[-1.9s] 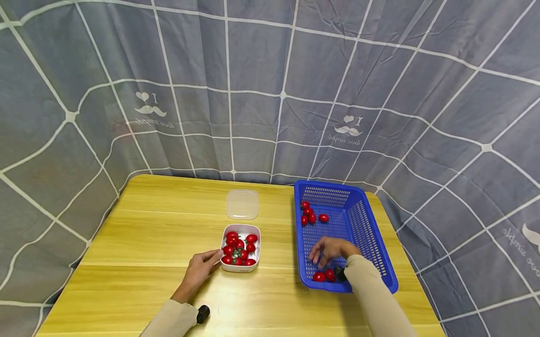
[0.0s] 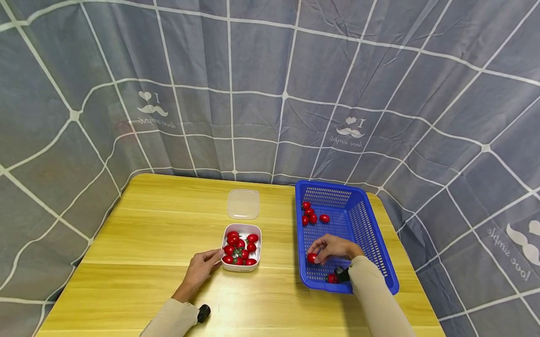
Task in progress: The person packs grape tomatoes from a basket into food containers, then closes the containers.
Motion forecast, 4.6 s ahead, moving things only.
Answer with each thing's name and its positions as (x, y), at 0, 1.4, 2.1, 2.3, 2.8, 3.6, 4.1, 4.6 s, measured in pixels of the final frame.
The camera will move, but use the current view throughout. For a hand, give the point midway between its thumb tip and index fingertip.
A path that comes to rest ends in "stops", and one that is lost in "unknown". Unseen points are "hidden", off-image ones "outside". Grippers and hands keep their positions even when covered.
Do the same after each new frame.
red grape tomato: (311, 257) (286, 229) (262, 230) (257, 233) (252, 242) (252, 250) stops
right hand: (309, 260) (282, 231) (258, 233) (253, 237) (248, 245) (255, 241) (273, 234) (296, 231)

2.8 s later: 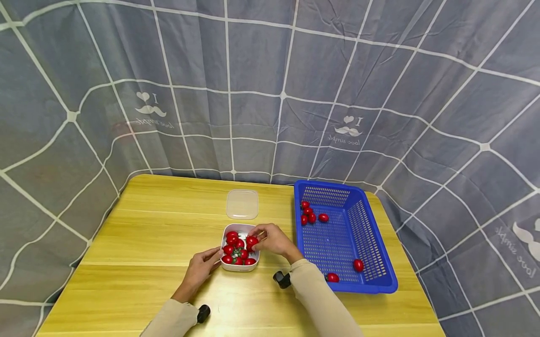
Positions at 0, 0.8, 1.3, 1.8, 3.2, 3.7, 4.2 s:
right hand: (247, 245) (254, 241) (271, 233) (295, 231) (323, 259) (327, 269) (325, 276)

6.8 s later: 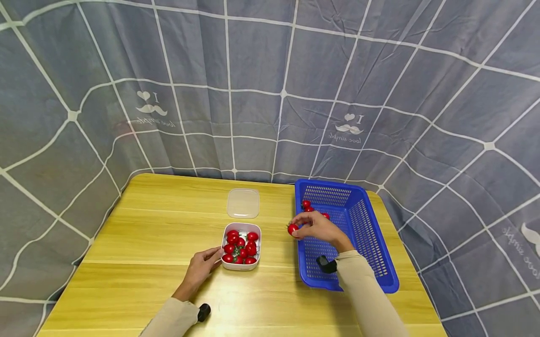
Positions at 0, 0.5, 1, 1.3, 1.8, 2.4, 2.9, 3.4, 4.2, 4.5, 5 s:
red grape tomato: (292, 228) (267, 226) (255, 226) (251, 229) (245, 236) stops
right hand: (289, 230) (262, 230) (250, 228) (246, 231) (242, 233) (251, 224) (277, 216) (307, 216) (340, 237) (347, 243) (352, 256)

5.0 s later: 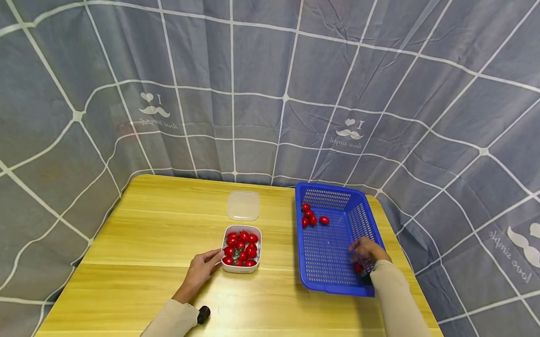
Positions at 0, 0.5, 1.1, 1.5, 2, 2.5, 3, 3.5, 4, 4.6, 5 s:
red grape tomato: (358, 268) (358, 269) (358, 280) (359, 280) (360, 280) (336, 271) (326, 261) (322, 262) (320, 247) (311, 226) (297, 221)
right hand: (351, 258) (352, 265) (349, 278) (350, 278) (357, 271) (343, 280) (325, 266) (319, 265) (316, 250) (307, 228) (293, 224)

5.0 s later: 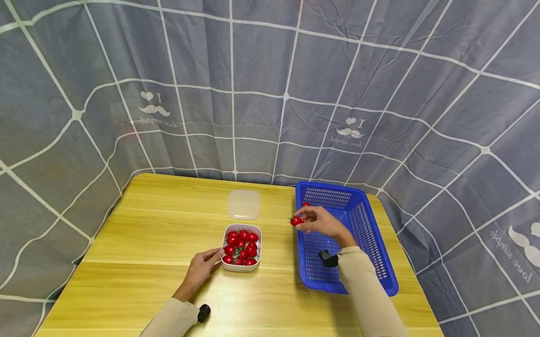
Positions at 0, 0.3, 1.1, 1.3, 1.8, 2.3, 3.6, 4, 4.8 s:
red grape tomato: (296, 221) (283, 221) (252, 234) (248, 238) (241, 245) stops
right hand: (293, 224) (279, 223) (247, 236) (243, 240) (244, 239) (262, 224) (307, 218) (306, 222) (301, 223)

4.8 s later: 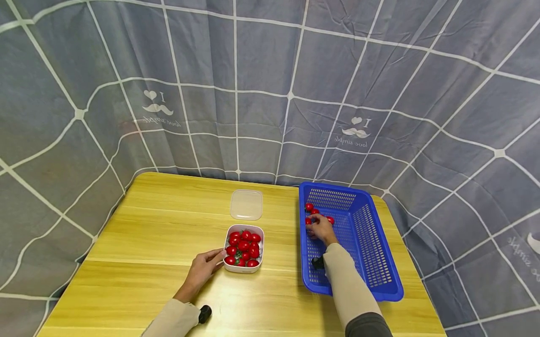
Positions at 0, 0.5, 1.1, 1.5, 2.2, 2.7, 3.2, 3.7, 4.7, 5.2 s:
red grape tomato: (309, 221) (309, 223) (311, 217) (309, 216) (286, 221) (267, 226) (257, 233) (254, 238) stops
right hand: (304, 224) (305, 226) (308, 220) (305, 219) (283, 223) (262, 228) (253, 237) (254, 234) (300, 209) (316, 207)

